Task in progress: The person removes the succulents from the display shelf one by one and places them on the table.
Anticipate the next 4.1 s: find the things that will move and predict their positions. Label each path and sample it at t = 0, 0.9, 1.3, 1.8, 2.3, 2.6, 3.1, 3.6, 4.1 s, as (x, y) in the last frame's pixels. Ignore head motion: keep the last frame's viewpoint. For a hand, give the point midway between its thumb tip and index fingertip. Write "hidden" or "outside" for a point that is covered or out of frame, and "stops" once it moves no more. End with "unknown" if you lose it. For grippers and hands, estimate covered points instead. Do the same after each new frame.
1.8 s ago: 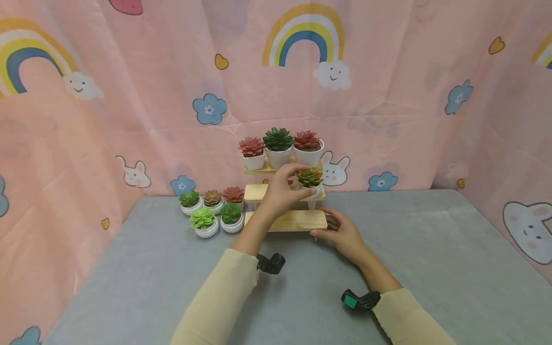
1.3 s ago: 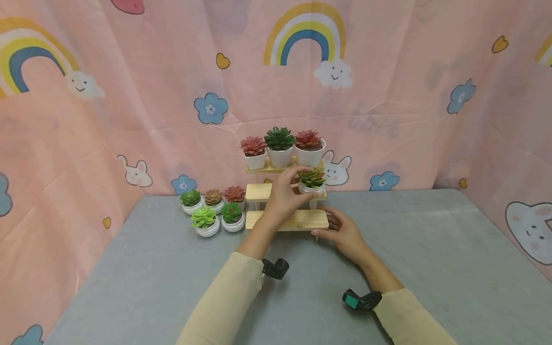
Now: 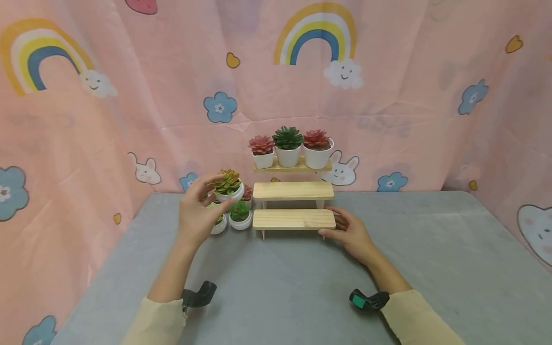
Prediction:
yellow-green succulent in round white pot: (229, 186) (183, 208) (186, 217) stops
left hand: (238, 188) (193, 207) (196, 217) (196, 220) (197, 203) (217, 177) (254, 149) (272, 146) (273, 150)

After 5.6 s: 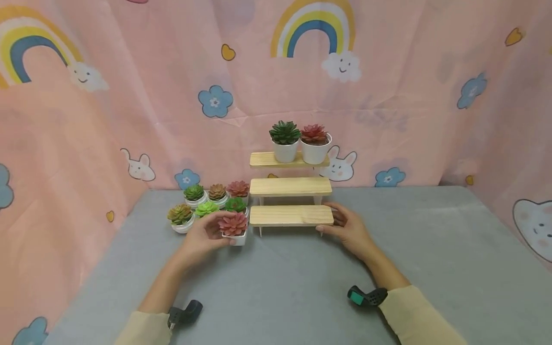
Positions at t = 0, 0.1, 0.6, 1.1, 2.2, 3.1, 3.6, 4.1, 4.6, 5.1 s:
dark green succulent in tall white pot: (285, 141) (285, 141) (285, 141) (285, 141) (285, 141) (285, 143) (283, 143) (258, 156) (212, 189) (191, 218)
left hand: (245, 228) (246, 232) (244, 234) (246, 234) (267, 158) (297, 137) (294, 137) (267, 151) (218, 185) (200, 214)

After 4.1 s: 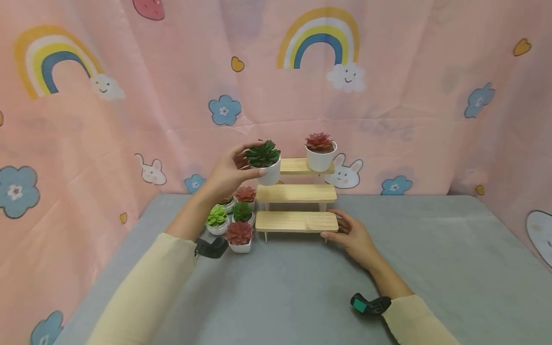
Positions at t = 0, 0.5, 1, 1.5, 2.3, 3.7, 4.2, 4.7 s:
dark green succulent in tall white pot: (265, 162) (219, 193) (200, 221) (204, 234) (208, 240) hidden hidden (206, 240)
left hand: (272, 157) (225, 189) (208, 217) (212, 230) (216, 237) (299, 153) (328, 142) (334, 147)

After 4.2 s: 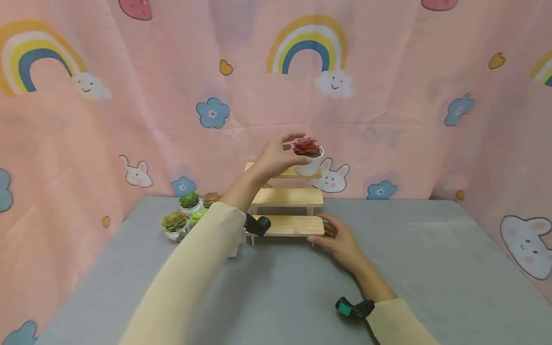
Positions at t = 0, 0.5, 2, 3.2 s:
red succulent in large round white pot: (308, 156) (307, 157) (177, 214) (164, 247)
left hand: (315, 147) (322, 152) (186, 211) (173, 244)

